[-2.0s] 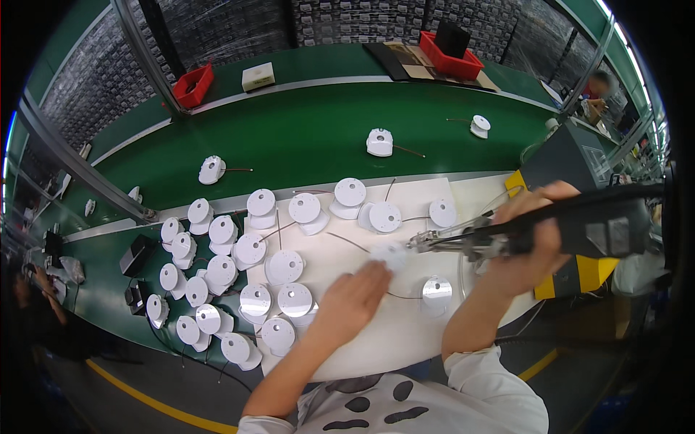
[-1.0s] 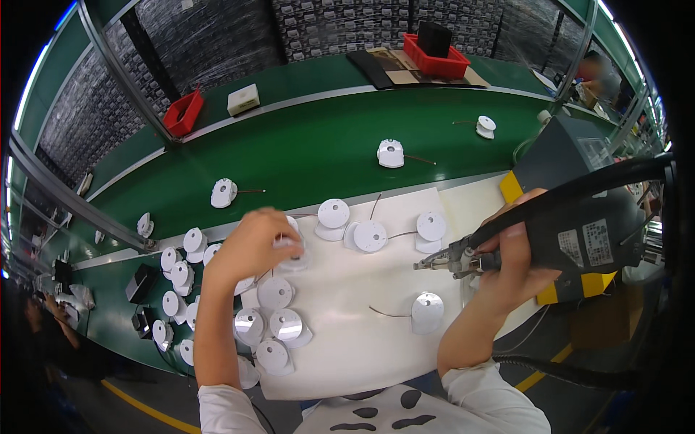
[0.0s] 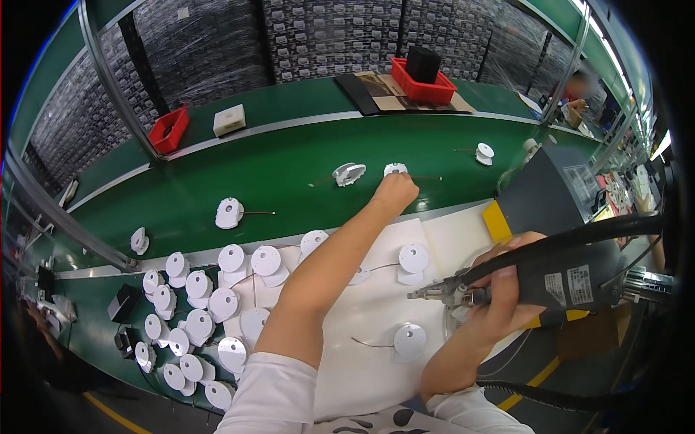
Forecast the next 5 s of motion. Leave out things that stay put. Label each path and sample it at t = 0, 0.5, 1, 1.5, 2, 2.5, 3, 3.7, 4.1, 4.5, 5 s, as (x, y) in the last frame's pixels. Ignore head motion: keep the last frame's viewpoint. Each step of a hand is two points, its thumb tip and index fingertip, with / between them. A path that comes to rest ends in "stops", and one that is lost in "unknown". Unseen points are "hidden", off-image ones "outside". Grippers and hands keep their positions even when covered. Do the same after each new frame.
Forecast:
electric screwdriver: (543, 277) (536, 266) (506, 276) (454, 281) (452, 278) (485, 291) (468, 298) (469, 279) (526, 267) stops
white round plastic part with wire: (395, 170) (358, 310) (348, 316) (346, 311) (343, 312) (348, 323) (352, 327) (350, 336) (284, 229) (329, 232) (329, 232)
white round plastic part with wire: (229, 213) (229, 213) (229, 213) (229, 213) (229, 213) (229, 213) (229, 213) (229, 213) (229, 213) (352, 196) (341, 287)
left hand: (397, 196)/(399, 192) (335, 301)/(332, 303) (346, 355)/(343, 346) (359, 337)/(356, 321) (360, 337)/(355, 321) (363, 342)/(358, 330) (363, 345)/(366, 330) (359, 346)/(359, 333) (304, 227)/(302, 212) (349, 201)/(347, 192) (319, 292)/(319, 292)
right hand: (506, 261)/(520, 238) (486, 245)/(515, 229) (454, 263)/(477, 244) (390, 277)/(417, 255) (383, 276)/(411, 247) (435, 278)/(456, 240) (400, 289)/(423, 255) (415, 275)/(435, 242) (482, 247)/(503, 230) (487, 252)/(506, 234) (476, 251)/(506, 230)

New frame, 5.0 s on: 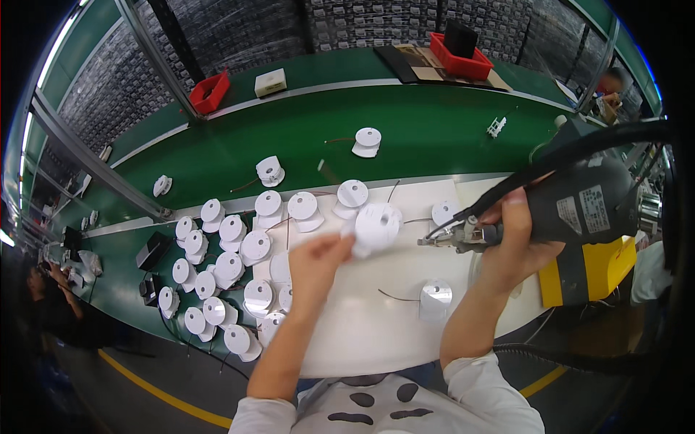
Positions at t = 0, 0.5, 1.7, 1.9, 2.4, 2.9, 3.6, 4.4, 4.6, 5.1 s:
electric screwdriver: (554, 208) (516, 207) (521, 223) (527, 222) (474, 206) (465, 205) (569, 221) (578, 231) (575, 225) (543, 211)
white round plastic part with wire: (375, 228) (363, 273) (375, 273) (378, 272) (382, 277) (378, 276) (316, 178) (364, 144) stops
white round plastic part with wire: (269, 171) (269, 171) (269, 171) (269, 171) (269, 171) (269, 171) (269, 171) (376, 147) (376, 216) (374, 269)
left hand: (351, 237)/(351, 239) (367, 320)/(365, 302) (381, 299)/(385, 286) (376, 303)/(386, 286) (379, 304)/(390, 287) (378, 304)/(390, 288) (335, 206)/(339, 190) (376, 147)/(374, 143) (363, 198)/(359, 196) (368, 292)/(365, 269)
right hand: (505, 184)/(533, 168) (450, 206)/(473, 179) (470, 203)/(487, 171) (481, 200)/(498, 170) (409, 202)/(430, 182) (405, 200)/(427, 182) (537, 201)/(547, 172) (550, 208)/(563, 186) (544, 202)/(556, 174) (488, 201)/(512, 178)

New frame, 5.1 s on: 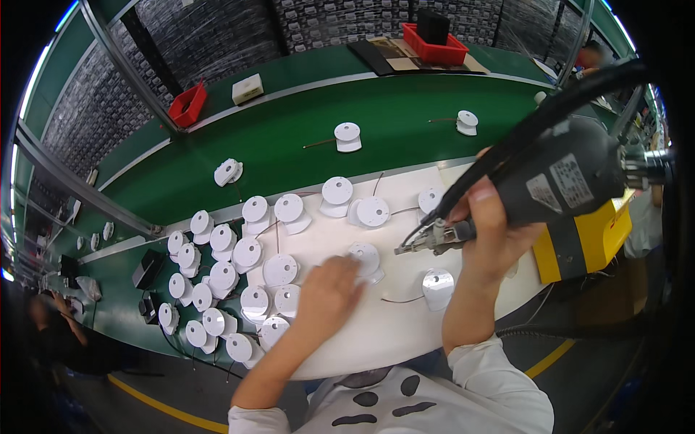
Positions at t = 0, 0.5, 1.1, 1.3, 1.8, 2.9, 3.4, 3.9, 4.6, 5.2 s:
electric screwdriver: (527, 187) (463, 184) (453, 181) (443, 181) (496, 205) (475, 190) (529, 166) (517, 175) (504, 183) (473, 191)
white round plastic part with wire: (364, 260) (350, 261) (347, 259) (345, 260) (366, 266) (365, 272) (244, 147) (295, 145) stops
white round plastic part with wire: (228, 171) (228, 171) (228, 171) (228, 171) (228, 171) (228, 171) (228, 171) (304, 136) (367, 264) (364, 260)
left hand: (363, 286)/(357, 263) (380, 289)/(377, 273) (379, 289)/(376, 273) (379, 289)/(376, 273) (383, 297)/(384, 281) (378, 299)/(381, 283) (272, 162)/(268, 154) (319, 151)/(311, 145) (363, 288)/(352, 275) (383, 290)/(381, 272)
right hand: (469, 182)/(491, 157) (392, 196)/(413, 167) (387, 198)/(406, 174) (380, 198)/(395, 180) (452, 188)/(465, 160) (414, 195)/(437, 154) (490, 161)/(504, 138) (473, 181)/(486, 151) (452, 198)/(465, 162) (409, 197)/(433, 166)

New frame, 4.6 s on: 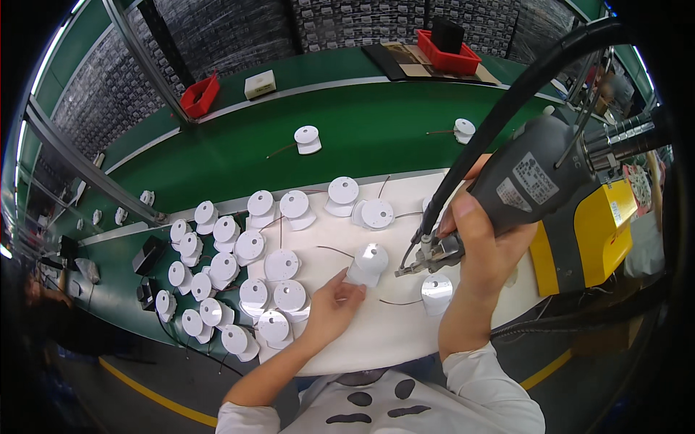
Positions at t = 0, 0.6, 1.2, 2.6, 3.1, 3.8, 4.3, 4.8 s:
electric screwdriver: (508, 190) (478, 196) (496, 226) (463, 190) (489, 226) (493, 224) (480, 196) (462, 189)
left hand: (363, 288)/(353, 274) (382, 291)/(382, 274) (377, 278)/(375, 266) (381, 290)/(378, 275) (379, 281)/(380, 271) (379, 282)/(378, 270) (379, 291)/(381, 278) (379, 291)/(382, 277)
right hand: (457, 201)/(472, 168) (415, 198)/(440, 170) (462, 210)/(461, 186) (407, 190)/(426, 175) (465, 212)/(462, 186) (458, 211)/(463, 181) (429, 187)/(442, 165) (411, 186)/(429, 177)

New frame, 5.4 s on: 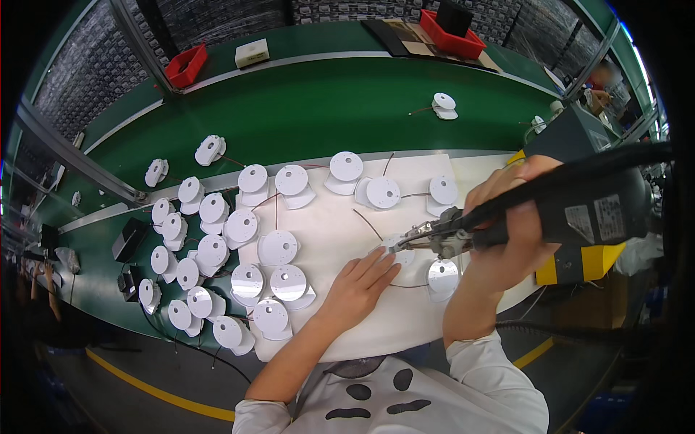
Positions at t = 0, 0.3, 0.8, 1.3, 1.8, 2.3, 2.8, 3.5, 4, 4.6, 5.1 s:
electric screwdriver: (548, 215) (532, 193) (553, 220) (538, 199) (524, 181) (512, 184) (607, 225) (597, 216) (580, 208) (537, 190) (512, 178)
white round plastic part with wire: (396, 253) (396, 252) (394, 250) (398, 255) (399, 256) (399, 255) (368, 160) (507, 123) stops
white round plastic part with wire: (210, 150) (210, 150) (210, 150) (210, 150) (210, 150) (210, 150) (210, 150) (302, 125) (392, 251) (386, 248) (380, 245)
left hand: (381, 284)/(396, 264) (384, 283)/(396, 266) (380, 265)/(380, 257) (389, 277)/(389, 258) (390, 277)/(392, 260) (388, 276)/(393, 259) (372, 190)/(374, 166) (296, 138)/(286, 137) (365, 253)/(369, 261) (385, 279)/(387, 263) (384, 276)/(390, 258)
right hand: (517, 185)/(522, 162) (488, 176)/(494, 149) (529, 204)/(519, 175) (504, 180)/(507, 151) (475, 165)/(484, 149) (469, 168)/(486, 158) (594, 200)/(596, 178) (579, 195)/(581, 173) (555, 187)/(558, 154) (475, 179)/(501, 158) (454, 175)/(475, 158)

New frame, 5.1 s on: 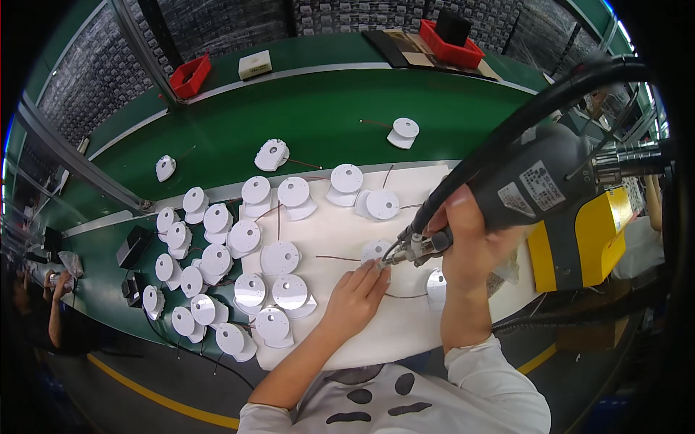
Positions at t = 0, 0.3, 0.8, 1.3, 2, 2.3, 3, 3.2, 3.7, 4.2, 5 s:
electric screwdriver: (502, 190) (518, 198) (539, 215) (511, 197) (583, 224) (572, 209) (580, 215) (573, 214) (524, 193) (510, 195) (544, 218)
white round plastic part with wire: (377, 255) (379, 257) (396, 260) (395, 263) (367, 235) (302, 125) (352, 130) (376, 133) stops
white round plastic part with wire: (271, 154) (271, 154) (271, 154) (271, 154) (271, 154) (271, 154) (387, 123) (395, 217) (382, 260) (373, 255) (390, 266)
left hand: (384, 286)/(389, 268) (385, 287)/(388, 271) (387, 289)/(394, 274) (387, 290)/(393, 275) (356, 261)/(360, 246) (307, 146)/(304, 132) (355, 135)/(342, 132) (352, 216)/(349, 219) (374, 281)/(372, 263) (377, 283)/(376, 265) (384, 291)/(387, 271)
right hand: (446, 188)/(466, 171) (471, 187)/(486, 168) (499, 193)/(508, 168) (453, 186)/(475, 167) (551, 202)/(557, 170) (542, 188)/(552, 166) (538, 192)/(563, 179) (526, 189)/(550, 177) (466, 194)/(485, 168) (451, 192)/(473, 170) (507, 192)/(517, 167)

